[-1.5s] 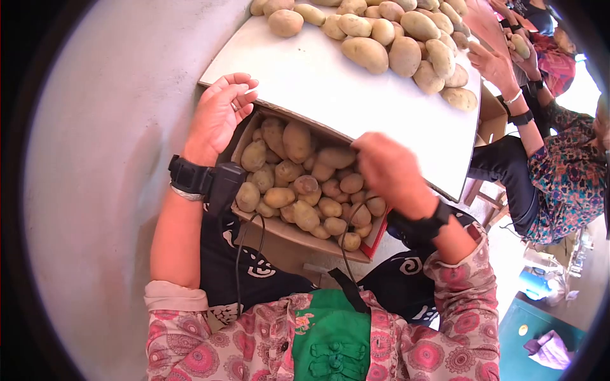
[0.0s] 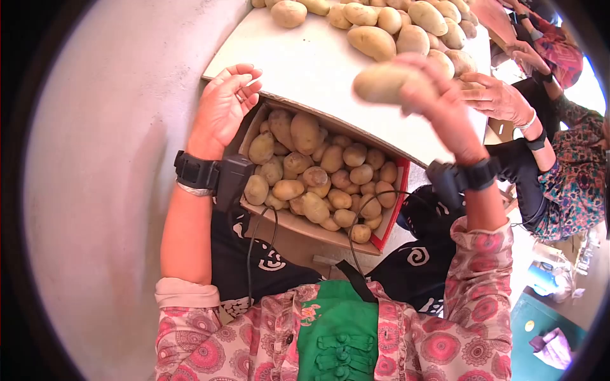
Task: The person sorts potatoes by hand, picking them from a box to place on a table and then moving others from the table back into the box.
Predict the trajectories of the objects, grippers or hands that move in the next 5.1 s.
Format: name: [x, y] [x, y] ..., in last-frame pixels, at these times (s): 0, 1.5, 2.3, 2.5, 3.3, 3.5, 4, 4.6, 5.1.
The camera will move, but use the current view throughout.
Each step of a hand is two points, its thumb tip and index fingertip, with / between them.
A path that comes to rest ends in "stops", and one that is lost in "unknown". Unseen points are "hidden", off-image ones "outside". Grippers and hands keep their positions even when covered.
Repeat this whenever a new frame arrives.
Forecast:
large oblong tan potato: [383, 84] [423, 41] [414, 37] [412, 51] [395, 66] [381, 76] [371, 85] [353, 75] [251, 25]
large smooth oval potato: [372, 42] [372, 42] [372, 42] [372, 42] [372, 42] [372, 42] [372, 42] [363, 38] [358, 38]
left hand: [244, 76]/[248, 67] [209, 76]/[210, 68] [229, 77]/[231, 68] [237, 76]/[239, 67] [240, 81]/[243, 73] [258, 83]/[260, 73] [349, 112]/[342, 84] [357, 96]/[352, 54] [272, 26]/[242, 15]
right hand: [407, 87]/[395, 66] [401, 63]/[416, 33] [397, 50]/[414, 21] [407, 54]/[424, 32] [387, 80]/[395, 55] [384, 80]/[395, 62] [371, 84]/[387, 74] [367, 57]/[375, 28] [358, 53]/[365, 13]

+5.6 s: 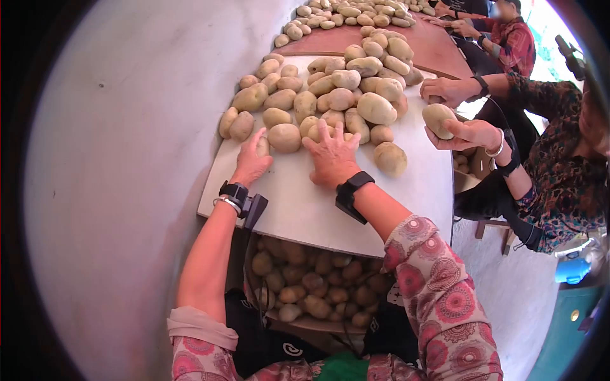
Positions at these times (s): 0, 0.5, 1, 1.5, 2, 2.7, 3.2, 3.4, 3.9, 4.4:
large oblong tan potato: [261, 146] [285, 143] [245, 221] [182, 237] [181, 241] [308, 285] [219, 213] [203, 189] stops
large smooth oval potato: [324, 162] [339, 159] [355, 157] [262, 169] [222, 155] stops
left hand: [269, 158]/[262, 127] [291, 161]/[280, 127] [258, 236]/[236, 207] [162, 237]/[186, 231] [174, 247]/[174, 229] [269, 290]/[275, 256] [162, 247]/[162, 236] [158, 248]/[158, 238] [159, 247]/[159, 237] [169, 243]/[171, 232]
right hand: [319, 172]/[309, 142] [336, 165]/[325, 134] [350, 181]/[348, 150] [250, 191]/[254, 158] [222, 180]/[219, 146] [290, 300]/[306, 267] [207, 233]/[222, 194] [196, 205]/[209, 173] [198, 205]/[205, 175] [197, 209]/[209, 179]

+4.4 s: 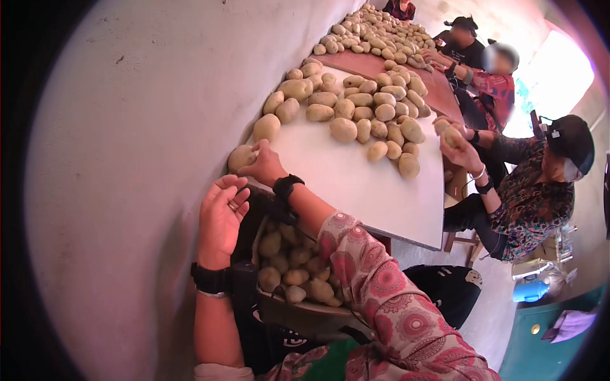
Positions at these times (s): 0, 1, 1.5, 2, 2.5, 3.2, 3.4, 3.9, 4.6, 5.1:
small yellow potato: [377, 150] [372, 153] [366, 149] [363, 202] [361, 275] hidden hidden hidden hidden hidden
round pale potato: [409, 166] [409, 166] [409, 166] [409, 166] [409, 166] [408, 168] [408, 181] [358, 258] [265, 160] [263, 159]
left hand: [230, 188]/[233, 179] [228, 199]/[230, 188] [235, 200]/[236, 189] [239, 197]/[241, 188] [224, 197]/[225, 188] [235, 193]/[235, 183] [232, 192]/[232, 182] [199, 194]/[198, 185] [194, 210]/[193, 200] [202, 201]/[203, 191]
right hand: [239, 172]/[256, 147] [369, 162]/[384, 151] [353, 149]/[376, 146] [356, 211]/[369, 195] [361, 289]/[358, 269] [401, 174]/[421, 166] [402, 189]/[418, 179] [357, 270]/[363, 243] [264, 169]/[278, 146] [304, 250]/[303, 241]

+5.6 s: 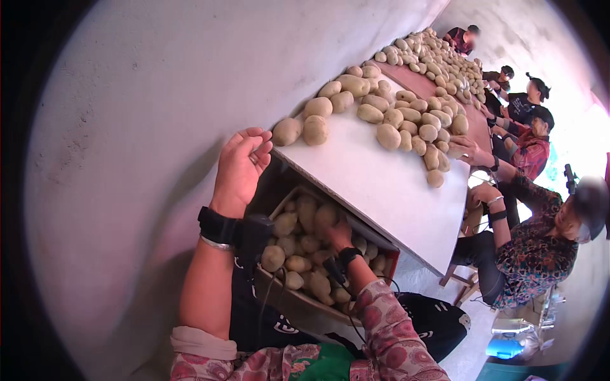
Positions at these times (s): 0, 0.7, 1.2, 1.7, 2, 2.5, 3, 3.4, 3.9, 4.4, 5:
large tan potato with dark marks: [327, 220] [323, 172] [320, 159] stops
long potato with a dark spot at one end: [307, 212] [307, 212] [307, 212] [307, 212] [307, 212] [308, 210] [306, 216] [370, 157] [349, 137] [338, 134] [338, 134]
left hand: [255, 137]/[257, 130] [258, 139]/[260, 131] [257, 140]/[260, 132] [259, 141]/[263, 135] [254, 140]/[256, 134] [255, 140]/[258, 133] [261, 139]/[265, 133] [264, 139]/[267, 131] [258, 137]/[261, 130] [266, 137]/[269, 130] [281, 226]/[278, 219]
right hand: [320, 221]/[338, 209] [323, 169]/[338, 156] [316, 173]/[338, 149] [307, 171]/[337, 145] [318, 205]/[329, 183] [299, 219]/[314, 200] [307, 233]/[317, 199] [370, 146]/[362, 150] [349, 132]/[358, 123] [351, 129]/[360, 119] [411, 264]/[403, 255]

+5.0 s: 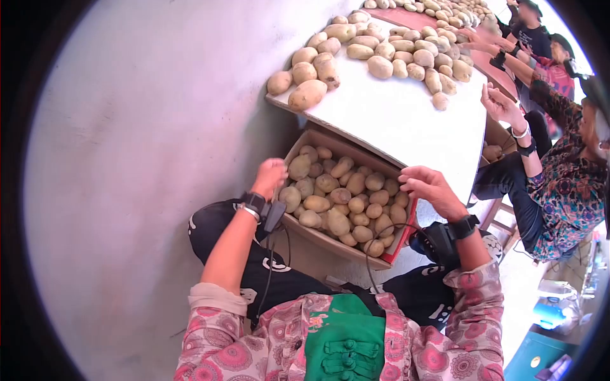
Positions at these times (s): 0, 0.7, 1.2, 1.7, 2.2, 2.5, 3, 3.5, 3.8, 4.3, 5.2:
tapered oval tan potato: [299, 167] hidden hidden hidden [333, 137] [331, 107] [328, 114] [330, 109] stops
plump round tan potato: [289, 199] [289, 199] [289, 199] [289, 199] [289, 199] [289, 199] [289, 199] [289, 199] [289, 199] [306, 176] [364, 105]
left hand: [285, 164]/[284, 160] [307, 170]/[294, 160] [308, 177]/[298, 163] [311, 181]/[294, 159] [350, 150]/[334, 123] [347, 119]/[341, 94] [343, 132]/[339, 104] [323, 149]/[313, 132] [291, 199]/[290, 188] [297, 210]/[294, 202] [355, 87]/[364, 94]
right hand: [409, 180]/[402, 174] [381, 211]/[378, 205] [372, 206]/[369, 203] [376, 206]/[372, 202] [375, 205]/[373, 201] [374, 206]/[372, 206] [382, 218]/[379, 217] [395, 208]/[395, 201] [388, 207]/[387, 196] [386, 203]/[384, 199] [377, 180]/[375, 158]

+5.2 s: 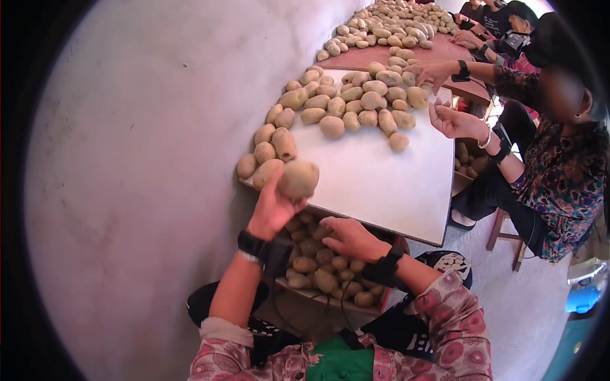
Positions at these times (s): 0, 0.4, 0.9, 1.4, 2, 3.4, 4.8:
plump round tan potato: [298, 179] [312, 130] [302, 127] stops
oval yellowish potato: [312, 246] [312, 246] [312, 246] [312, 246] hidden [315, 138] [323, 150]
left hand: [282, 168]/[299, 168] [317, 122]/[297, 112] [296, 126]/[296, 116] [308, 192]/[311, 188] [316, 244]/[311, 229] [306, 141]/[304, 125] [332, 286]/[336, 269]
right hand: [325, 242]/[323, 222] [341, 242]/[338, 223] [353, 242]/[355, 233] [378, 194]/[375, 186] [373, 191]/[370, 184] [368, 207]/[365, 200] [378, 205]/[376, 198]

